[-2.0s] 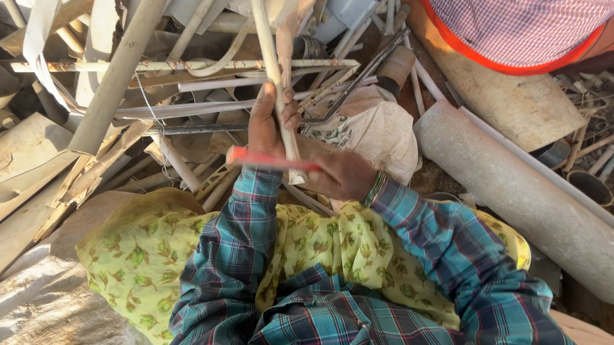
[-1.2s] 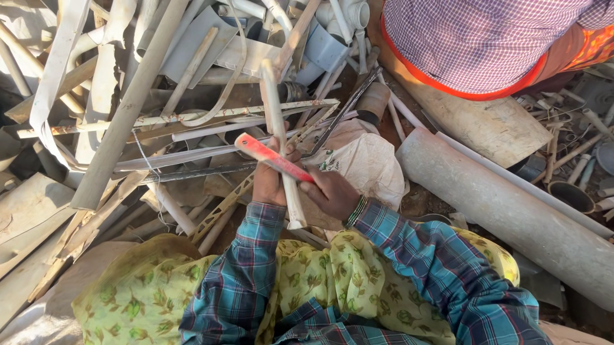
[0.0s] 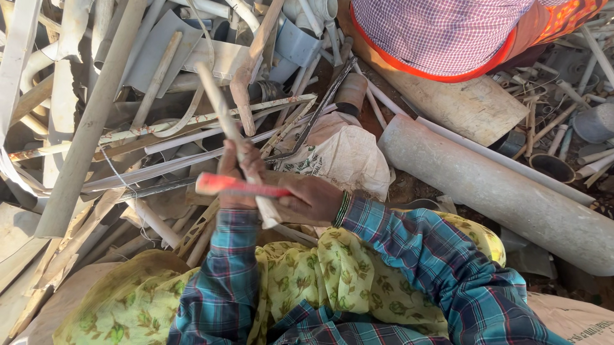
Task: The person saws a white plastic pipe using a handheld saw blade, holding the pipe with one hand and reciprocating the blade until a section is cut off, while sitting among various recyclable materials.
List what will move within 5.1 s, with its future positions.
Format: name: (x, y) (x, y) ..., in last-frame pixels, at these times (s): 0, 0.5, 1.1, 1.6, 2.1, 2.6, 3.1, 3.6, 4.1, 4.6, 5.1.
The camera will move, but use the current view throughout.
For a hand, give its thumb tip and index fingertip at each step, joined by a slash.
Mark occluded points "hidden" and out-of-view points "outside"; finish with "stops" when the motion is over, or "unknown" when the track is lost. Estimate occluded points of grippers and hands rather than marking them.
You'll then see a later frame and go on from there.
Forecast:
red saw blade: (255, 190) (258, 190) (260, 171) (264, 205) (267, 171) (260, 207) (260, 167) (258, 217) (261, 169) (268, 173) (256, 190)
short white plastic pipe: (237, 144) (240, 147) (254, 153) (228, 145) (260, 149) (220, 136) (250, 142) (229, 143) (249, 145) (259, 147) (233, 149)
left hand: (224, 143)/(240, 127) (225, 142)/(240, 124) (233, 147)/(248, 132) (223, 145)/(236, 126) (236, 146)/(251, 130) (219, 144)/(231, 123) (226, 142)/(243, 125) (227, 137)/(233, 126) (234, 141)/(248, 127) (242, 137)/(257, 125) (229, 141)/(241, 125)
right hand: (284, 204)/(285, 199) (285, 201)/(283, 195) (285, 194)/(284, 180) (287, 207)/(288, 199) (287, 197)/(286, 185) (282, 208)/(282, 198) (283, 191)/(286, 178) (282, 212)/(283, 200) (286, 191)/(294, 183) (286, 188)/(293, 186) (278, 192)/(283, 180)

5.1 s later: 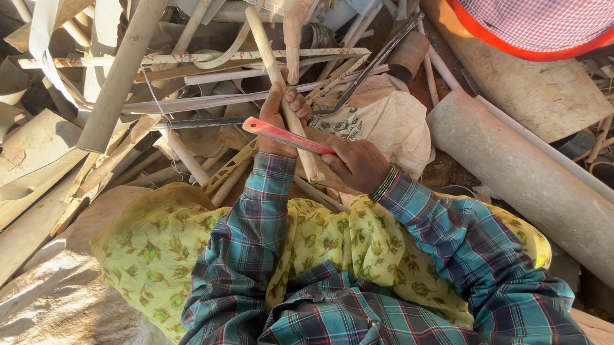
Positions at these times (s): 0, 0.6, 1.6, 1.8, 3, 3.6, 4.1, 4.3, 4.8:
red saw blade: (299, 142) (300, 127) (301, 137) (306, 128) (306, 109) (309, 128) (353, 57) (319, 117) (344, 70)
short white plastic pipe: (282, 94) (293, 89) (265, 89) (291, 80) (314, 79) (309, 79) (345, 88) (319, 83) (336, 86)
left hand: (280, 84)/(295, 68) (283, 82)/(300, 65) (261, 77)/(260, 62) (287, 78)/(295, 63) (298, 92)/(318, 81) (308, 90)/(325, 92) (326, 102)/(344, 94) (308, 94)/(334, 98) (323, 100)/(339, 90)
right hand: (323, 148)/(328, 137) (325, 145)/(327, 135) (318, 173)/(323, 147) (327, 161)/(320, 138) (329, 142)/(330, 133) (334, 133)/(341, 124) (358, 99)/(361, 102) (346, 121)/(348, 120) (359, 109)/(363, 109)

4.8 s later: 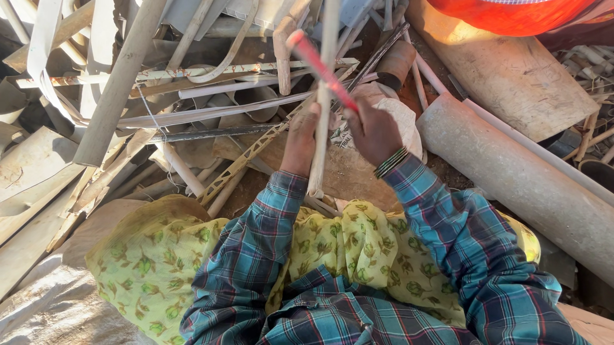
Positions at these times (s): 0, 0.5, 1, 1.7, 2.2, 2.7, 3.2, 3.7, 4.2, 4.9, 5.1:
red saw blade: (332, 82) (358, 73) (336, 93) (334, 103) (359, 70) (406, 51) (366, 83) (348, 100) (389, 56) (350, 80) (370, 78)
short white plastic pipe: (324, 98) (342, 108) (340, 109) (338, 121) (345, 114) (353, 122) (344, 119) (348, 125) (349, 125) (335, 121) (340, 122)
left hand: (313, 111)/(328, 102) (342, 122)/(343, 98) (346, 134)/(337, 100) (336, 136)/(335, 113) (340, 137)/(334, 117) (345, 146)/(340, 123) (348, 136)/(341, 122) (347, 133)/(357, 131) (347, 137)/(353, 123) (339, 131)/(338, 116) (340, 132)/(341, 124)
right hand: (347, 119)/(351, 119) (371, 102)/(378, 100) (366, 110)/(373, 107) (364, 114)/(372, 115) (369, 107)/(375, 104) (391, 94)/(393, 94) (378, 109)/(386, 97) (375, 110)/(380, 102) (380, 102)/(380, 103) (368, 108)/(368, 102) (365, 110)/(366, 108)

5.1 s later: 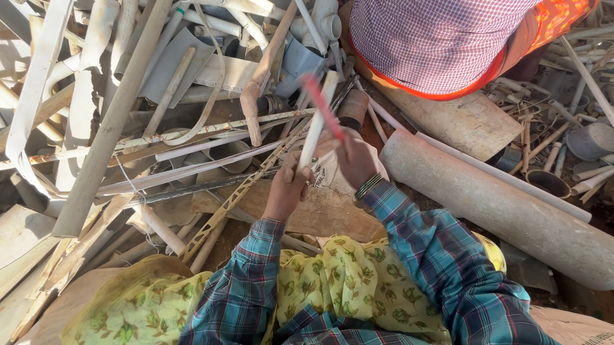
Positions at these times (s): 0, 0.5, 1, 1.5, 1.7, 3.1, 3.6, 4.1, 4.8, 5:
red saw blade: (328, 116) (295, 152) (302, 133) (342, 94) (292, 157) (327, 103) (328, 108) (347, 87) (295, 140) (340, 98)
short white plastic pipe: (306, 158) (299, 161) (293, 163) (297, 160) (297, 160) (293, 154) (295, 155) stops
left hand: (307, 167)/(307, 160) (307, 170)/(287, 148) (298, 171)/(290, 159) (304, 168)/(292, 159) (301, 169)/(288, 156) stops
right hand: (328, 145)/(329, 142) (323, 149)/(324, 148) (322, 146)/(326, 142) (339, 135)/(344, 129) (324, 151)/(327, 141) (332, 134)/(340, 132) (332, 136)/(337, 131) (346, 123)/(351, 120) (322, 147)/(328, 142) (340, 131)/(345, 128)

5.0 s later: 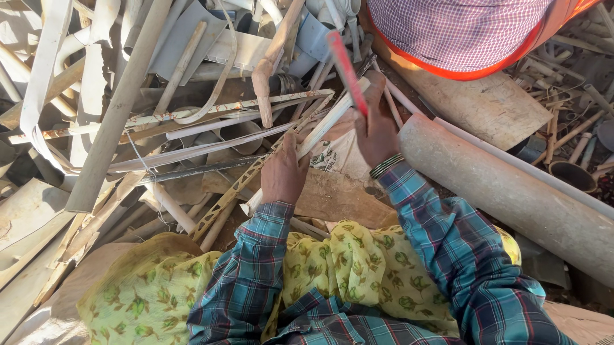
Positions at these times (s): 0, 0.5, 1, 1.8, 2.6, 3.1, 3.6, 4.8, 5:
red saw blade: (352, 83) (305, 134) (339, 87) (330, 93) (348, 98) (451, 145) (405, 112) (391, 116) (385, 120)
short white plastic pipe: (306, 146) (306, 144) (310, 140) (307, 135) (322, 129) (285, 63) hidden hidden hidden
left hand: (309, 154)/(297, 143) (312, 151)/(298, 142) (317, 157)/(307, 145) (308, 150)/(295, 136) (328, 144)/(322, 128) (312, 94)/(324, 71) unknown
right hand: (351, 118)/(357, 114) (337, 132)/(340, 129) (346, 120)/(349, 115) (344, 122)/(348, 121) (365, 122)/(367, 119) (444, 166)/(442, 171) (399, 132)/(400, 134) (379, 134)/(383, 128) (375, 137)/(379, 126)

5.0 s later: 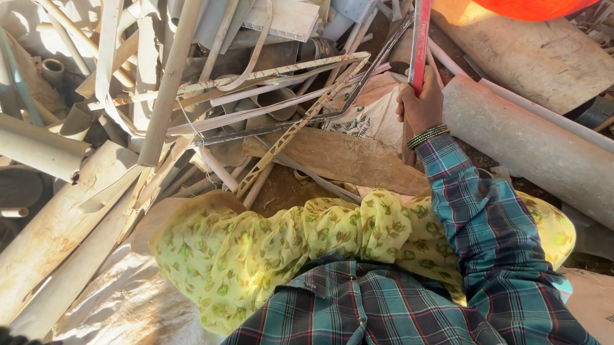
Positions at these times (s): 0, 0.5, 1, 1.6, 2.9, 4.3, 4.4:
red saw blade: (417, 62) (314, 128) (339, 105) (324, 111) (334, 146) (342, 169) (344, 162)
long beige plastic pipe: hidden (168, 102) (244, 71) (226, 91) (270, 78) (276, 106) (272, 94)
left hand: (193, 41)/(157, 30) (245, 114)/(203, 99) (299, 91)/(251, 96) (266, 96)/(257, 97) (305, 78)/(301, 79) (307, 98)/(295, 93) (306, 95)/(291, 88)
right hand: (404, 83)/(411, 69) (319, 154)/(329, 111) (330, 136)/(339, 117) (320, 139)/(327, 127) (324, 158)/(328, 143) (328, 173)/(334, 163) (327, 171)/(332, 164)

